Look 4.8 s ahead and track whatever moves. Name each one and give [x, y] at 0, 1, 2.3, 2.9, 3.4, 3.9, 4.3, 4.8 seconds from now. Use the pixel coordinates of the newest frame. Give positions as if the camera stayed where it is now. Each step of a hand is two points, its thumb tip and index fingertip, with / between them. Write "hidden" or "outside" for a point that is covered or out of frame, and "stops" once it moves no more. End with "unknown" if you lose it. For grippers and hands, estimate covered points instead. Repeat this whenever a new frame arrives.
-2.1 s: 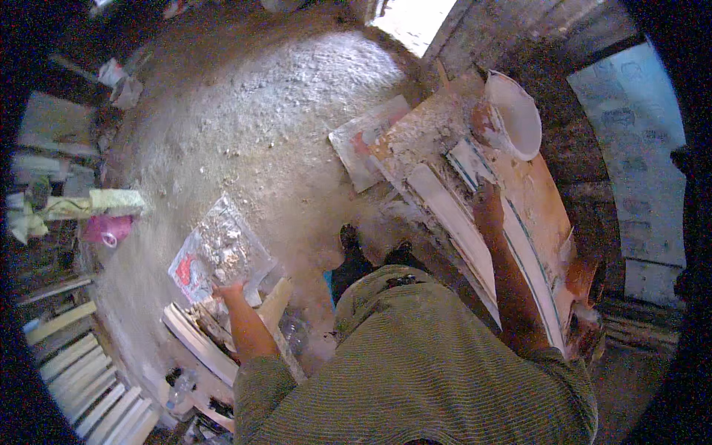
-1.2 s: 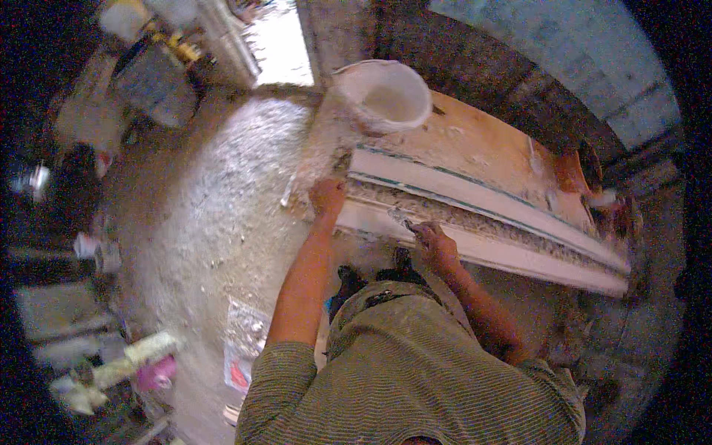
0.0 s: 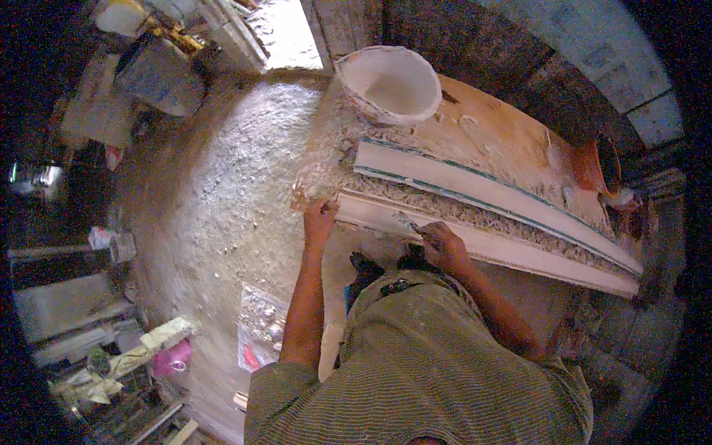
metal putty knife: [412, 226] [429, 232] [350, 218] [368, 199] [440, 216] [463, 199] [464, 166] [453, 140]
left hand: [335, 204]/[329, 199] [258, 190]/[266, 194] [281, 306]/[275, 307] [306, 239]/[303, 233] [332, 204]/[327, 203] [329, 209]/[331, 211] [311, 219]/[307, 218] [278, 221]/[281, 218]
right hand: [428, 244]/[423, 231] [431, 251]/[432, 234] [362, 229]/[359, 225] [378, 213]/[376, 204] [443, 226]/[445, 216] [476, 218]/[477, 206] [479, 181]/[478, 172] [457, 148]/[465, 135]

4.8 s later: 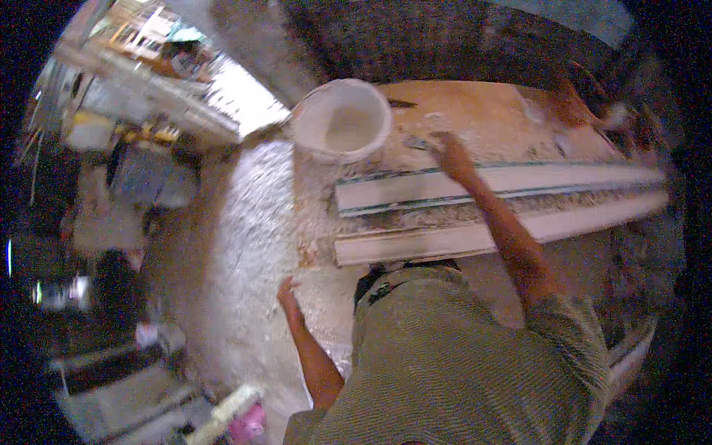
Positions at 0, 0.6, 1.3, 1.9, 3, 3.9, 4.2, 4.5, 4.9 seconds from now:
long white plaster cornice strip: [528, 228] [528, 228] [512, 231] [516, 229] [530, 232] [568, 223] [570, 222] [583, 218] [580, 217]
left hand: [294, 281]/[297, 277] [319, 247]/[319, 251] [294, 234]/[299, 235] [328, 260]/[327, 259] [309, 249]/[312, 247] [421, 238]/[436, 246] [397, 228]/[408, 235] [408, 225]/[415, 230] [465, 193]/[462, 198]
right hand: [428, 152]/[430, 137] [446, 257]/[451, 250] [432, 240]/[436, 231] [489, 229]/[502, 220] [466, 241]/[471, 241] [453, 240]/[444, 241] [525, 241]/[515, 242] [586, 230]/[580, 229] [594, 216]/[590, 221]

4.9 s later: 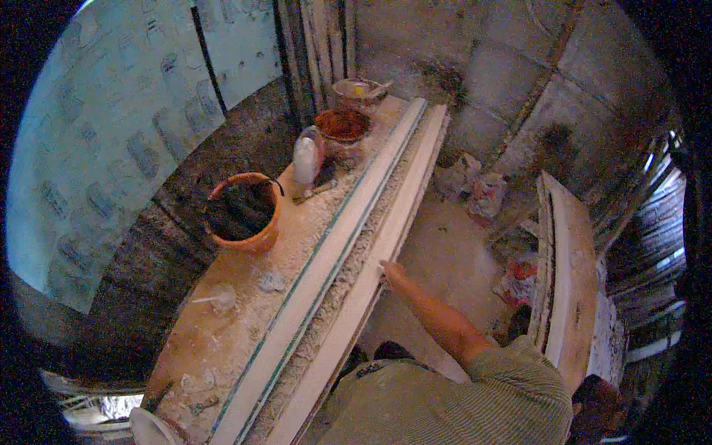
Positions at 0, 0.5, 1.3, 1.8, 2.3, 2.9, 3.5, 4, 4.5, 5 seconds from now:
long white plaster cornice strip: [362, 295] [355, 300] [349, 319] [342, 332] [311, 384] [279, 433] stops
long white plaster cornice strip: [319, 273] [319, 273] [319, 273] [319, 273] [319, 273] [319, 273] [319, 273] [319, 273] [277, 343] [273, 316]
left hand: [258, 400]/[265, 397] [270, 404]/[270, 408] [296, 415]/[296, 423] [288, 416]/[286, 423] outside outside outside outside outside outside
right hand: [379, 264]/[383, 267] [361, 255]/[373, 258] [393, 197]/[400, 195] [390, 201]/[396, 198] [328, 262]/[330, 257] [265, 418]/[262, 410] outside [229, 399]/[218, 384] [267, 363]/[276, 355] [271, 332]/[281, 338]

